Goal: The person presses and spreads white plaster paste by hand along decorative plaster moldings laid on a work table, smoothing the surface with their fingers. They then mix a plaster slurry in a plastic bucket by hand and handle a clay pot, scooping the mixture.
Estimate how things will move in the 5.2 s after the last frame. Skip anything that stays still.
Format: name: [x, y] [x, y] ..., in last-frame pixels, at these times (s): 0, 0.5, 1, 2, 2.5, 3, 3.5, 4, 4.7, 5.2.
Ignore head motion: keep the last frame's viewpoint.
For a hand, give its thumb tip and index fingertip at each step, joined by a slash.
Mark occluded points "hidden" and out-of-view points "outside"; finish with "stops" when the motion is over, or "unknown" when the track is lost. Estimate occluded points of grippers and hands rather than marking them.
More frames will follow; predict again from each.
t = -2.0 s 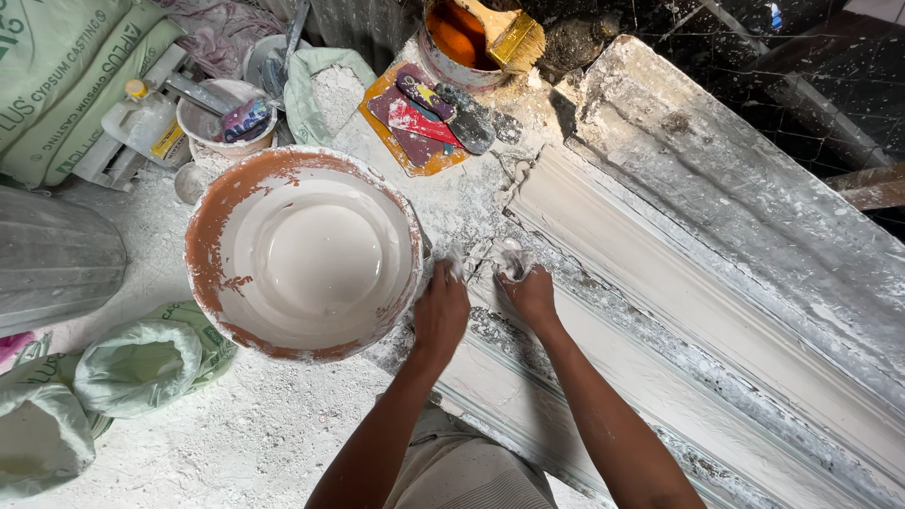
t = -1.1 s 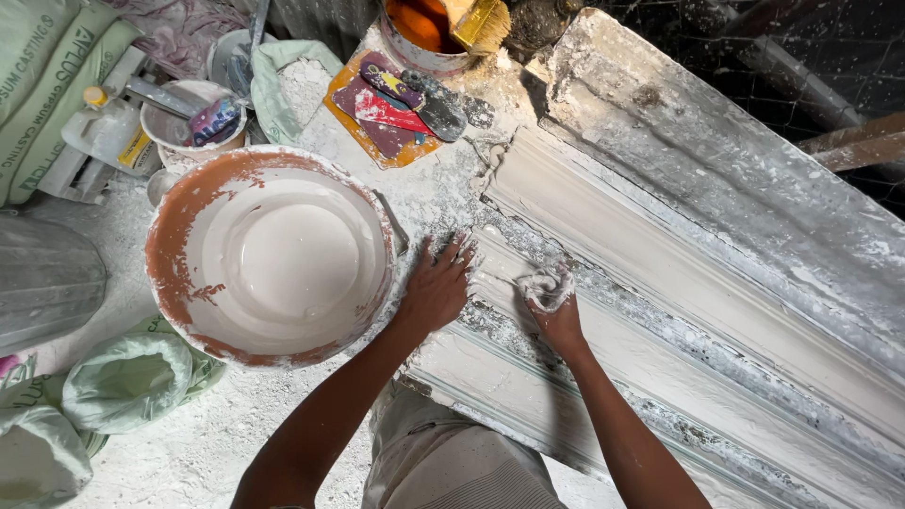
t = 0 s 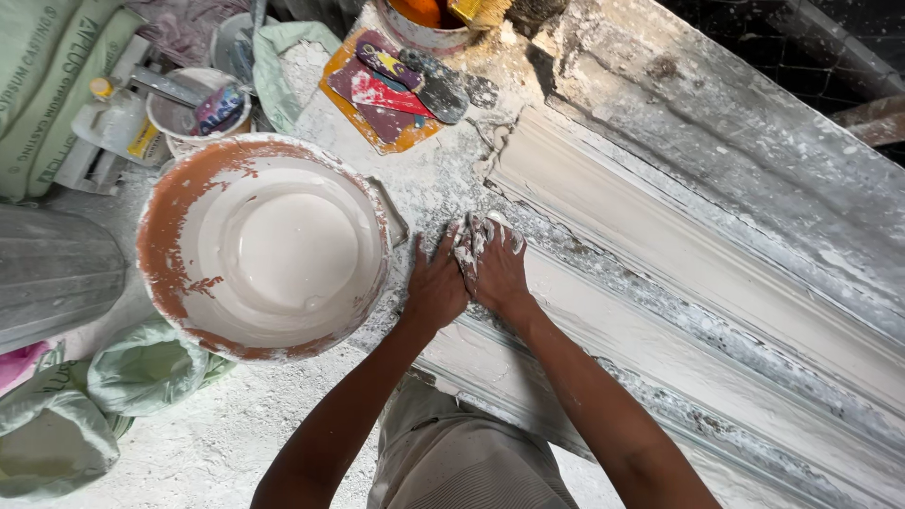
plaster-coated terracotta-colored bucket: [264, 246] [264, 246] [264, 246] [264, 246] [264, 246] [264, 246] [264, 246] [264, 246] [264, 246] [301, 229]
left hand: [475, 278]/[474, 245] [527, 298]/[520, 273] [453, 292]/[441, 276] [445, 277]/[442, 272] [496, 280]/[505, 286] [477, 262]/[479, 263] [481, 285]/[475, 268] [490, 294]/[482, 275] [380, 333]/[358, 304] [166, 246]/[143, 223]
right hand: [463, 263]/[472, 225] [590, 330]/[610, 294] [468, 280]/[462, 241] [515, 222]/[507, 232] [518, 293]/[516, 273] [563, 296]/[564, 274] [632, 361]/[628, 332] [543, 281]/[540, 270] [547, 225]/[534, 206] [285, 217]/[328, 203]

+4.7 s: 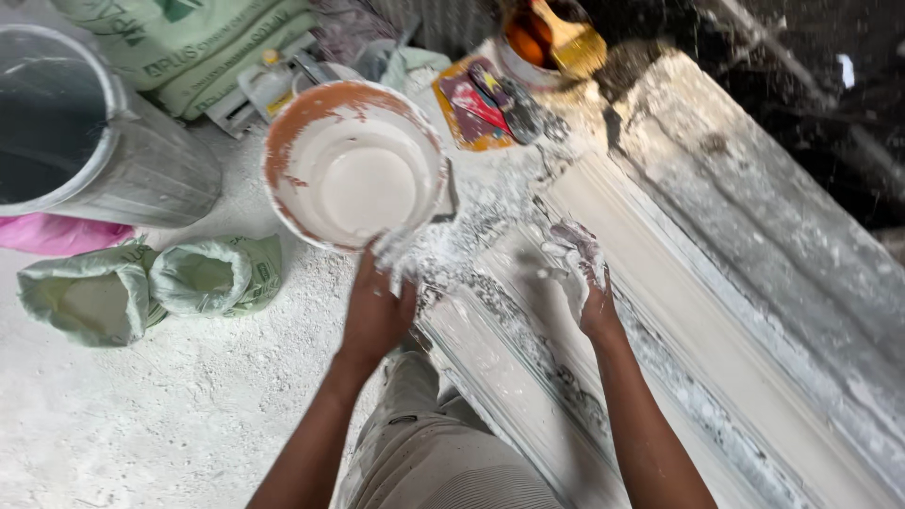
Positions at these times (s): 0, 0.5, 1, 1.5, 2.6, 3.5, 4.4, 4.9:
plaster-coated terracotta-colored bucket: [356, 167] [383, 182] [414, 203] [416, 206] [410, 206] stops
left hand: [412, 274]/[405, 243] [288, 154]/[280, 134] [348, 157]/[342, 154] [350, 160]/[347, 162] [350, 166]/[344, 162] [346, 163]/[345, 159] stops
right hand: [583, 261]/[576, 245] [371, 181]/[406, 187] [424, 228]/[433, 221] [433, 241]/[434, 226] [414, 229]/[422, 232] [407, 253]/[418, 254] [399, 259]/[406, 259] [400, 265]/[405, 264]

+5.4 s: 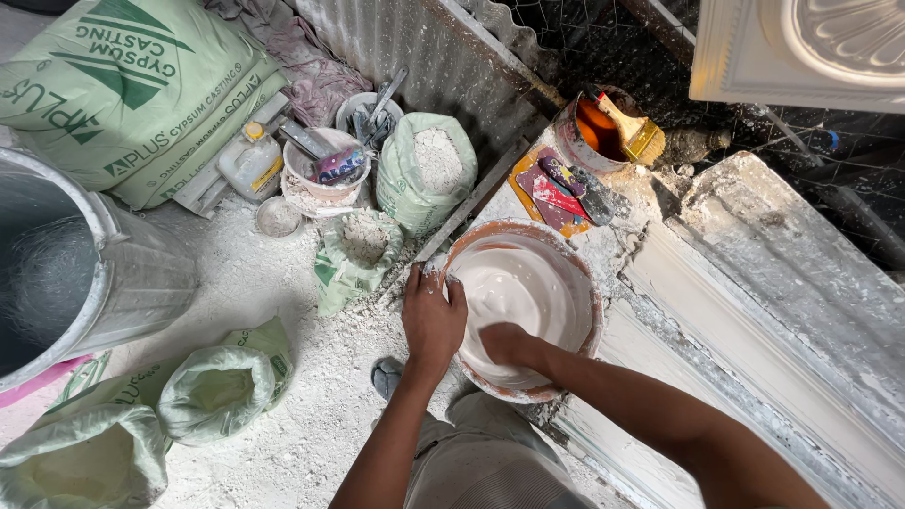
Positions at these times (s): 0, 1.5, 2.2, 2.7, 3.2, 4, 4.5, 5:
right hand: [483, 353]/[482, 349] [474, 347]/[474, 344] [503, 303]/[505, 302] [499, 300]/[500, 298] [499, 299]/[498, 296] [504, 294]/[490, 277] [463, 321]/[465, 316] [473, 322]/[473, 320]

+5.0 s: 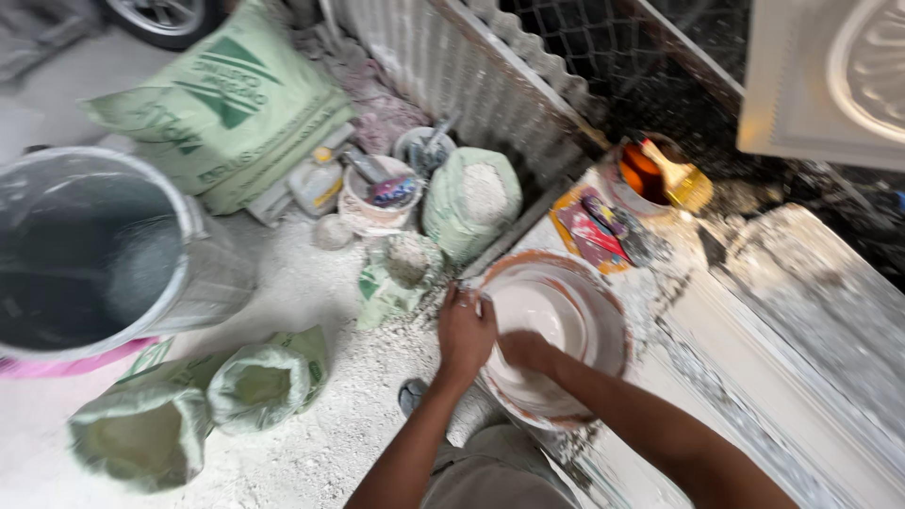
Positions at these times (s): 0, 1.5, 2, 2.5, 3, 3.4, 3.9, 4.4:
plaster-coated terracotta-colored bucket: [549, 339] [536, 314] [535, 313] [540, 315] [541, 318] stops
left hand: [483, 297]/[475, 292] [453, 300]/[449, 298] [451, 303]/[442, 300] [458, 306]/[448, 301] [460, 310]/[449, 302] [459, 316]/[451, 307] [462, 319]/[461, 317] [463, 314]/[459, 312]
right hand: [505, 351]/[505, 349] [495, 292]/[499, 292] [496, 291]/[498, 288] [514, 297]/[514, 294] [525, 308]/[526, 308] [514, 350]/[513, 349] [524, 296]/[525, 295] [487, 302]/[485, 301]

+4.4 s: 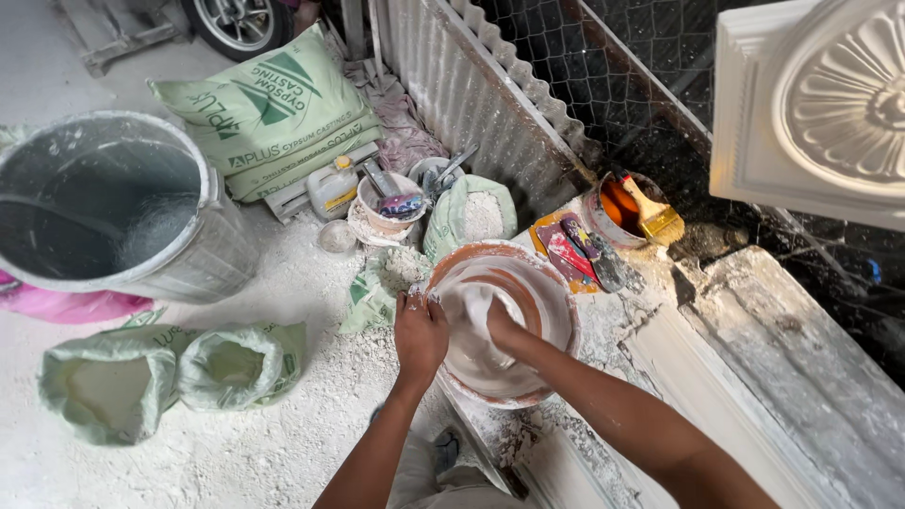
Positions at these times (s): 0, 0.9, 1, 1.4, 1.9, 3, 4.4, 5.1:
plaster-coated terracotta-colored bucket: [501, 324] [453, 334] [452, 335] [452, 347] [479, 329] [600, 329] [625, 345] [702, 435]
small rectangular plastic scoop: hidden [544, 328] [545, 331] [525, 265] hidden hidden [534, 270] [534, 270]
left hand: [432, 302]/[430, 302] [383, 332]/[377, 350] [380, 336]/[380, 362] [380, 335]/[377, 339] [413, 317]/[402, 314] [561, 311]/[566, 305] [604, 335]/[606, 336] [700, 440]/[712, 433]
right hand: [462, 307]/[462, 308] [557, 328]/[567, 334] [545, 337]/[554, 341] [534, 270]/[544, 273] [572, 333]/[566, 343] [641, 364]/[631, 370] [654, 387]/[644, 392] [715, 472]/[701, 473]

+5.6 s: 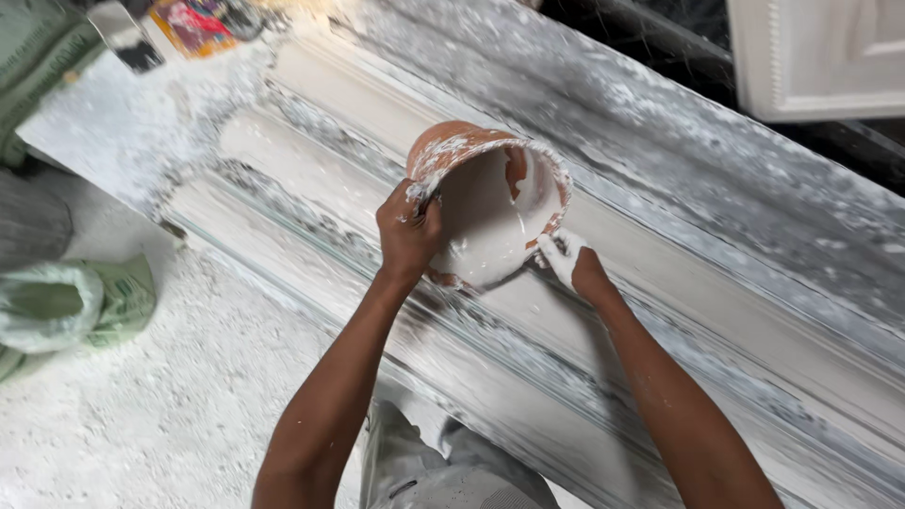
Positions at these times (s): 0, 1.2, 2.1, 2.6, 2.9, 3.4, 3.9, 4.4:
plaster-coated terracotta-colored bucket: [489, 206] outside outside outside outside outside outside [424, 403]
left hand: [430, 200]/[433, 191] outside outside outside outside outside outside [325, 473]/[337, 483]
right hand: [539, 242]/[534, 247] outside/[895, 474] outside outside outside outside [700, 469]/[704, 472] [498, 340]/[506, 349]

